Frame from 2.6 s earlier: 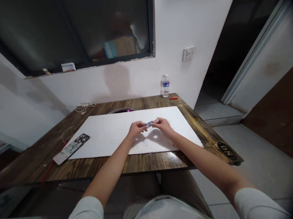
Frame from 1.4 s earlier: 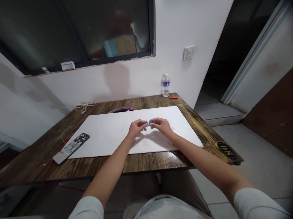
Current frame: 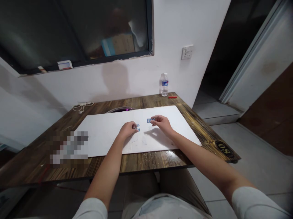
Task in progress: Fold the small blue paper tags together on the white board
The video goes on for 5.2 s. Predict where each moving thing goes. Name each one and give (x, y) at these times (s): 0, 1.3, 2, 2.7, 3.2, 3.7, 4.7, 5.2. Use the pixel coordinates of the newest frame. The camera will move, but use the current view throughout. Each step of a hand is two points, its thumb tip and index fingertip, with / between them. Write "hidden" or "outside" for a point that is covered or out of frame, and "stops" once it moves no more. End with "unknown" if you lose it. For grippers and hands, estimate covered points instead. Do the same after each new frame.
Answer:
small blue patterned paper tag: (150, 120) (147, 126) (148, 123) (148, 123) (149, 122) (148, 123) (148, 124) (147, 126)
left hand: (139, 131)/(137, 128) (146, 125)/(144, 122) (147, 126)/(147, 120) (146, 124)/(145, 122) (135, 121)/(135, 120) (135, 127)/(136, 127) (139, 124)/(138, 125) (144, 127)/(143, 127)
right hand: (150, 121)/(151, 118) (147, 127)/(147, 123) (149, 124)/(149, 121) (149, 125)/(150, 123) (150, 122)/(151, 122) (149, 123)/(151, 123) (149, 124)/(151, 124) (148, 126)/(149, 126)

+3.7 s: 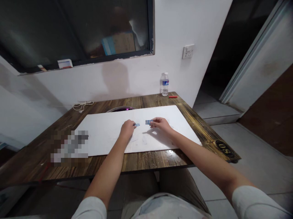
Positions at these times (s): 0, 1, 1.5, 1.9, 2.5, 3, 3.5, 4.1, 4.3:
small blue patterned paper tag: (148, 122) (148, 123) (147, 125) (147, 125) (146, 126) (147, 126) (146, 128) stops
left hand: (135, 126)/(136, 126) (139, 123)/(138, 125) (144, 126)/(144, 126) (144, 126)/(143, 121) (147, 127)/(147, 125) (144, 126)/(145, 125) (144, 128)/(144, 129) (144, 128)/(146, 127) (143, 128)/(147, 127)
right hand: (149, 123)/(151, 122) (149, 124)/(151, 124) (148, 126)/(149, 126) (149, 125)/(150, 126) (147, 127)/(147, 127) (150, 126)/(148, 125) (148, 129)/(148, 129) stops

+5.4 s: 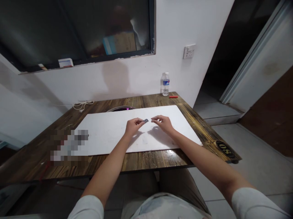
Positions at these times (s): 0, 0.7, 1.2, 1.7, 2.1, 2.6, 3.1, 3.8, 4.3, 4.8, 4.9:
small blue patterned paper tag: (146, 121) (127, 112) (128, 113) (130, 113) (131, 114) (134, 114) (141, 118) (148, 122) stops
left hand: (146, 122)/(144, 122) (128, 112)/(125, 114) (129, 113)/(126, 114) (132, 114)/(129, 115) (133, 114)/(131, 116) (135, 115)/(132, 117) (142, 119)/(140, 121) (149, 127)/(145, 127) stops
right hand: (152, 120)/(151, 120) (159, 123)/(158, 120) (159, 123)/(156, 125) unknown

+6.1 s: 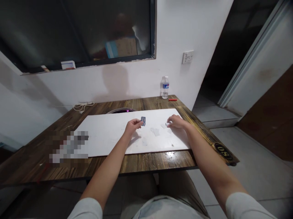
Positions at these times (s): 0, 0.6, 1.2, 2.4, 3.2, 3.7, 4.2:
small blue patterned paper tag: (143, 121) (143, 121) (145, 122) (148, 124) (146, 121) (148, 124) (148, 124)
small clear plastic sleeve: (168, 125) (169, 117) (154, 119) hidden hidden hidden hidden
left hand: (144, 122)/(141, 123) (144, 122)/(141, 123) (145, 123)/(143, 124) (148, 126)/(146, 128) (148, 126)/(146, 123) (148, 127)/(147, 122) (149, 127)/(148, 124)
right hand: (167, 126)/(168, 123) (165, 117)/(168, 116) (153, 121)/(154, 119) (152, 126)/(147, 126) (150, 127)/(144, 123) (151, 123)/(148, 120) (150, 125)/(149, 122)

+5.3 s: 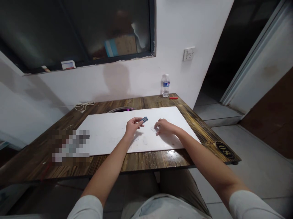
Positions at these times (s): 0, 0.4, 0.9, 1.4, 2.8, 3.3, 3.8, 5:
small blue patterned paper tag: (145, 120) (146, 121) (146, 121) (146, 121) (148, 123) (147, 122) (149, 124) (147, 122)
small clear plastic sleeve: (155, 130) (155, 130) (155, 129) (155, 130) (151, 121) hidden hidden hidden
left hand: (145, 121)/(142, 119) (146, 122)/(144, 120) (146, 122)/(144, 120) (146, 122)/(144, 121) (148, 124)/(146, 123) (147, 123)/(146, 121) (148, 125)/(147, 123) (146, 123)/(144, 121)
right hand: (156, 135)/(155, 129) (156, 135)/(154, 130) (156, 135)/(154, 130) (155, 133)/(154, 129) (153, 121)/(149, 121) (152, 123)/(146, 124) (150, 125)/(146, 121) (152, 126)/(153, 123)

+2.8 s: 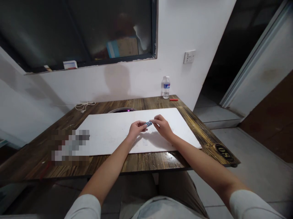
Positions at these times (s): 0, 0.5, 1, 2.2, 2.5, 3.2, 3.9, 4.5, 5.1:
right hand: (153, 122)/(149, 122) (152, 124)/(146, 124) (150, 126)/(147, 122) (152, 127)/(153, 124) (156, 133)/(156, 128) (155, 132)/(156, 128) (151, 126)/(151, 126) (152, 123)/(148, 122) (151, 125)/(148, 122)

